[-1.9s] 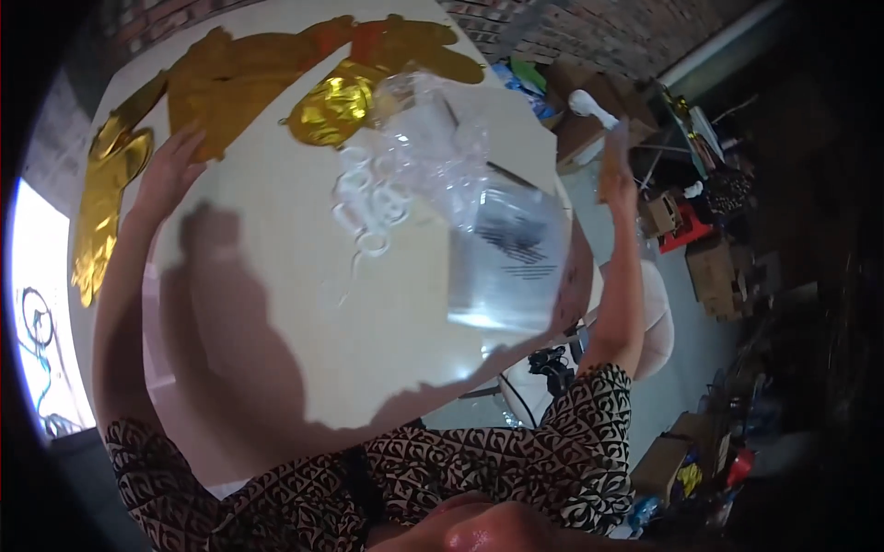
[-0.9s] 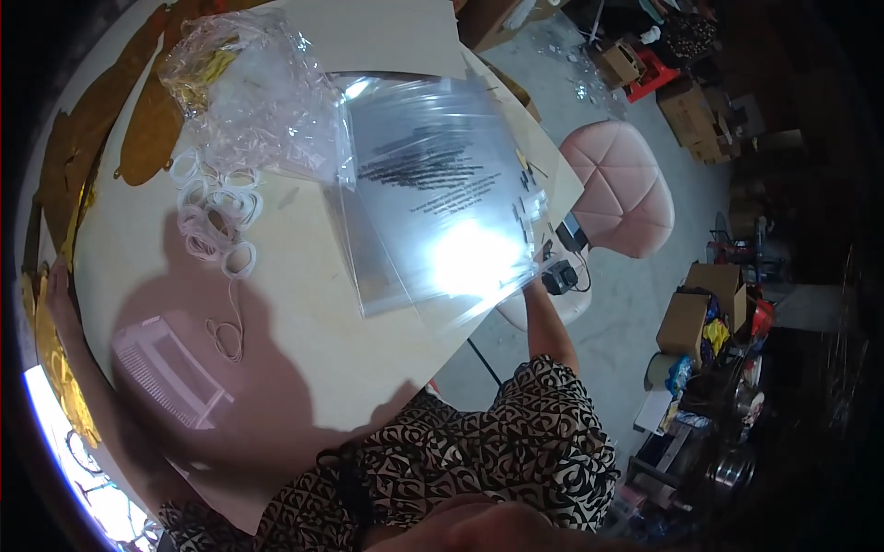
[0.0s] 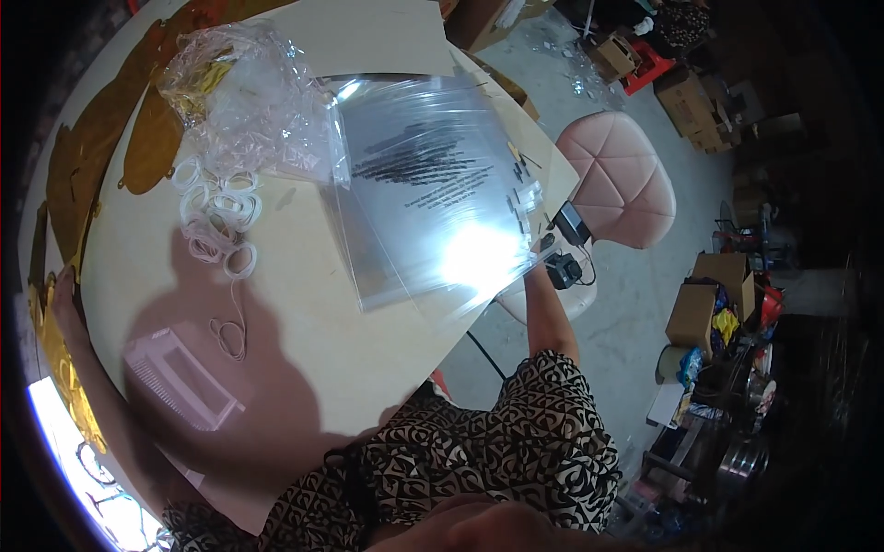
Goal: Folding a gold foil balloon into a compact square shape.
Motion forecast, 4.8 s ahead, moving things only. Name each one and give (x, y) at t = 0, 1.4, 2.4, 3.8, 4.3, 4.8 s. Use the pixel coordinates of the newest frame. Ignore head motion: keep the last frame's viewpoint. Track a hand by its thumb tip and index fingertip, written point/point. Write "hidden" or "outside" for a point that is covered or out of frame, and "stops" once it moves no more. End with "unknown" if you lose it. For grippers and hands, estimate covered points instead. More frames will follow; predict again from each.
left hand: (65, 278)/(69, 265) (62, 280)/(61, 269) (63, 278)/(62, 268) (77, 250)/(76, 242) (61, 274)/(58, 268) (63, 273)/(61, 265)
right hand: (510, 224)/(513, 207) (492, 202)/(500, 193) (515, 204)/(525, 195) (510, 153)/(519, 148) (492, 229)/(500, 214) (487, 225)/(495, 211)

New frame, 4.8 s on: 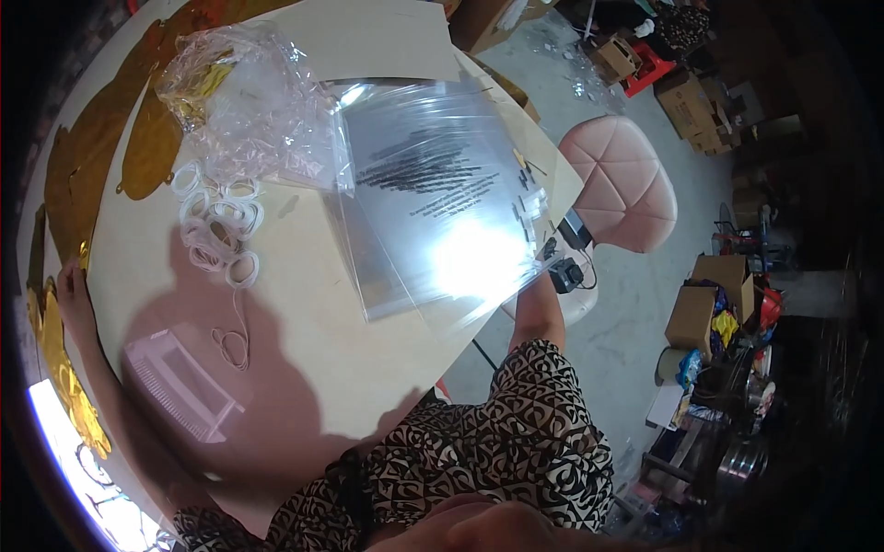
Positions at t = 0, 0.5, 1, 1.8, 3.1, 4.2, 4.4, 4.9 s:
gold foil letter A balloon: (86, 152) (86, 152) (86, 152) (86, 152) (86, 152) (86, 152) (86, 152) (73, 188)
left hand: (74, 267)/(72, 259) (76, 265)/(75, 255) (91, 240)/(91, 229) (76, 264)/(73, 254) (69, 276)/(67, 266) (79, 272)/(74, 264) (88, 251)/(90, 248) (91, 249)/(91, 247)
right hand: (519, 219)/(529, 205) (536, 232)/(546, 213) (555, 224)/(564, 211) (532, 228)/(541, 214) (521, 204)/(517, 196) (579, 216)/(585, 216) (686, 194)/(689, 167) (89, 262)/(83, 237)

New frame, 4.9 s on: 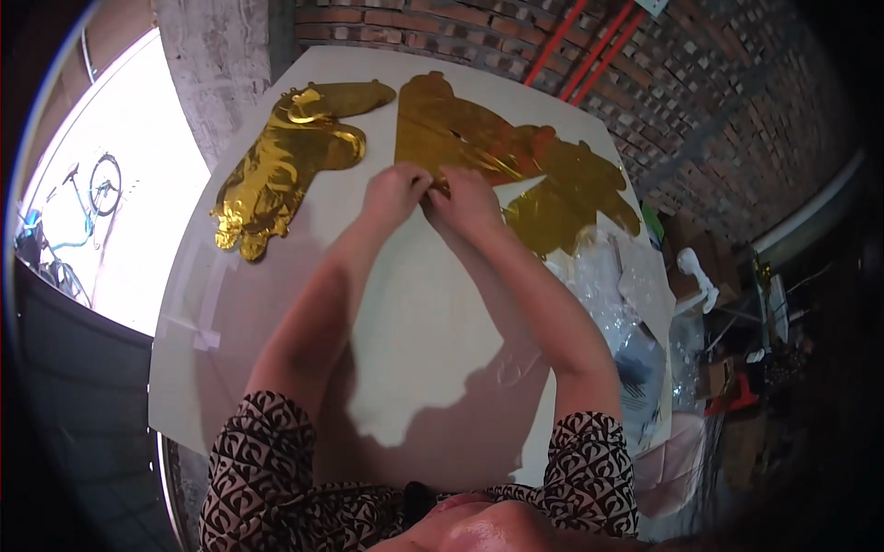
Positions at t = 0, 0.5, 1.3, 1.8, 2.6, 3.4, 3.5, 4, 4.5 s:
gold foil letter A balloon: (453, 135) (450, 130) (455, 129) (454, 127) (544, 57) (672, 132) (662, 123) (460, 302) (391, 342)
left hand: (426, 180)/(423, 178) (425, 173)/(423, 166) (413, 181)/(426, 157) (424, 185)/(439, 159) (446, 190)/(446, 183) (466, 195)/(455, 158) (500, 210)/(482, 153) (358, 216)/(360, 206) (329, 343)/(324, 309)
right hand: (433, 189)/(443, 172) (453, 178)/(458, 181) (476, 154)/(476, 157) (456, 154)/(469, 152) outside (696, 4)/(710, 13) (683, 13)/(696, 20) (430, 422)/(421, 406) (416, 439)/(407, 403)

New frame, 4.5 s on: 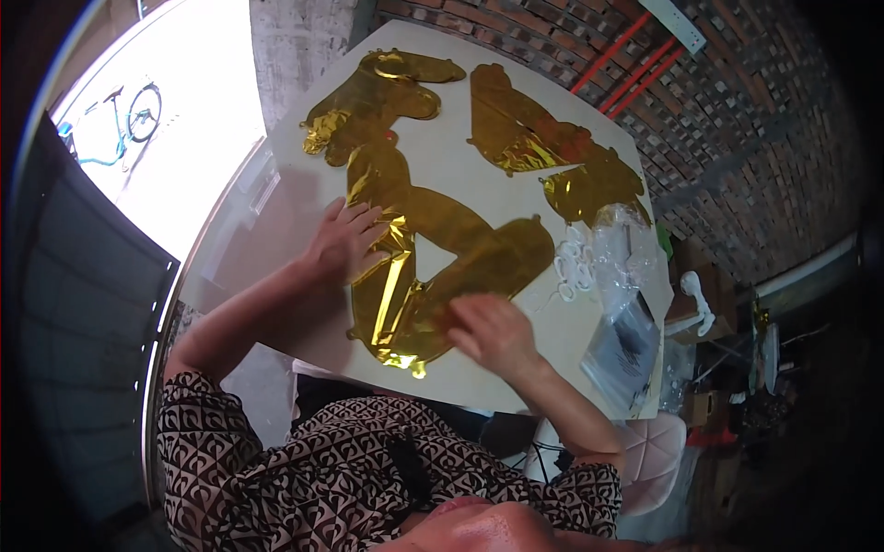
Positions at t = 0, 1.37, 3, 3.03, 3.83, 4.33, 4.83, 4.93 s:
gold foil letter A balloon: (435, 269) (391, 210) stops
large gold foil shaped balloon: (370, 97) (357, 87) (421, 53) (454, 40) (693, 70) (629, 66) (498, 176) (483, 196)
left hand: (381, 258)/(385, 227) (336, 109)/(338, 111) (330, 130)/(335, 122) (332, 129)/(337, 122) (359, 119)/(364, 111) (340, 137)/(342, 130) (389, 181)/(390, 165) (401, 181)/(400, 167)
right hand: (446, 350)/(449, 310) (352, 121)/(348, 111) (511, 10)/(522, 26) outside/(543, 19) (794, 60)/(796, 69) (645, 5)/outside (469, 254)/(456, 239) (447, 270)/(435, 256)

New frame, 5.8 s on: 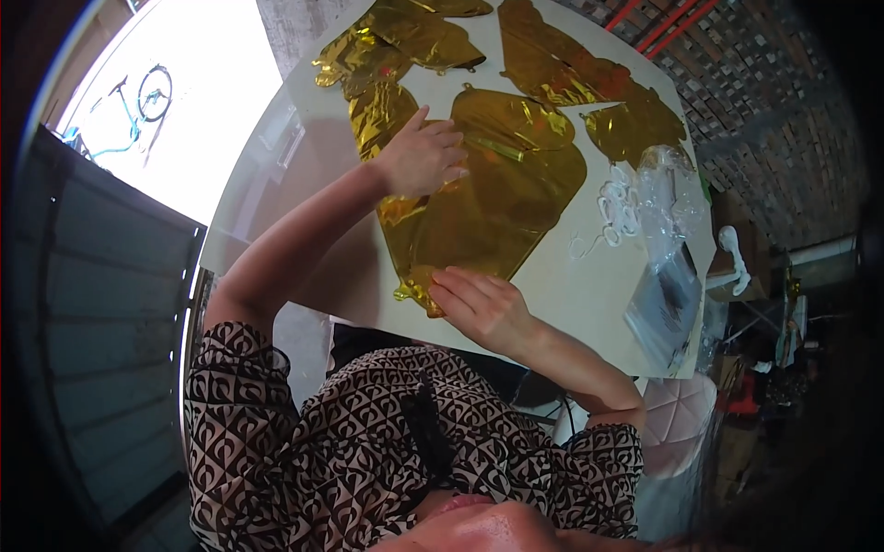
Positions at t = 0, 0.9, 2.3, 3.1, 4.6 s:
large gold foil shaped balloon: (497, 186) (474, 192) (477, 152) stops
narrow gold foil shaped balloon: (633, 127) (633, 127) (654, 117) (642, 116) (638, 116)
left hand: (457, 172)/(459, 151) (433, 169)/(437, 152) (579, 120)/(573, 113) stops
right hand: (447, 305)/(437, 290) (396, 326)/(395, 306) (600, 126)/(607, 136) (613, 132)/(605, 126) (611, 120)/(615, 128)

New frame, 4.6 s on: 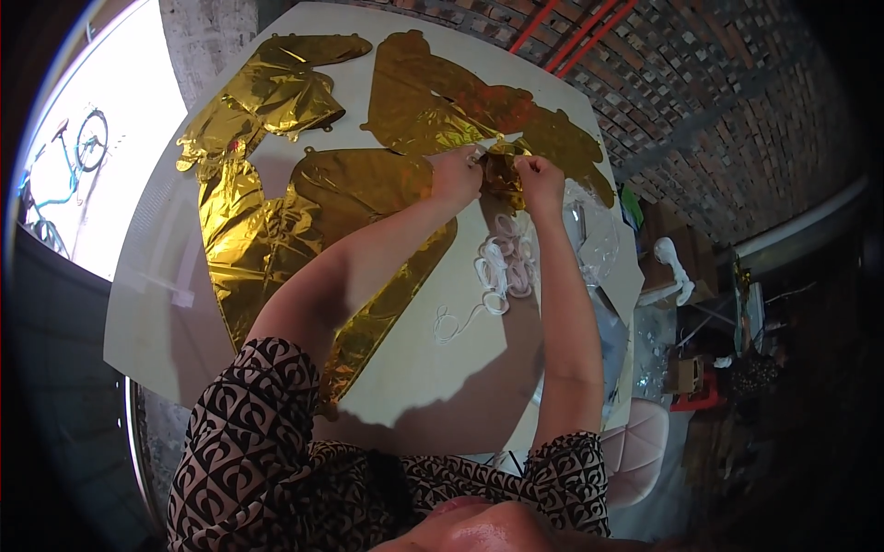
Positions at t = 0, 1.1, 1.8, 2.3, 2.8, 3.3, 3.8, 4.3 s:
narrow gold foil shaped balloon: (541, 152) (586, 145) (729, 184) (698, 280) (492, 412) (511, 387) (449, 367) (290, 278)
left hand: (478, 169)/(475, 151) (489, 200)/(497, 201) (475, 195)/(486, 195) (581, 160)/(575, 217) (481, 308)/(494, 284) (488, 379)/(526, 367) (372, 400)/(370, 377) (296, 327)/(285, 282)
right hand: (515, 158)/(520, 167) (655, 116)/(660, 113) (834, 189)/(828, 188) (694, 257)/(700, 234) (418, 455)/(401, 432) (584, 316)/(570, 288) (602, 208)/(595, 202) (351, 162)/(353, 155)

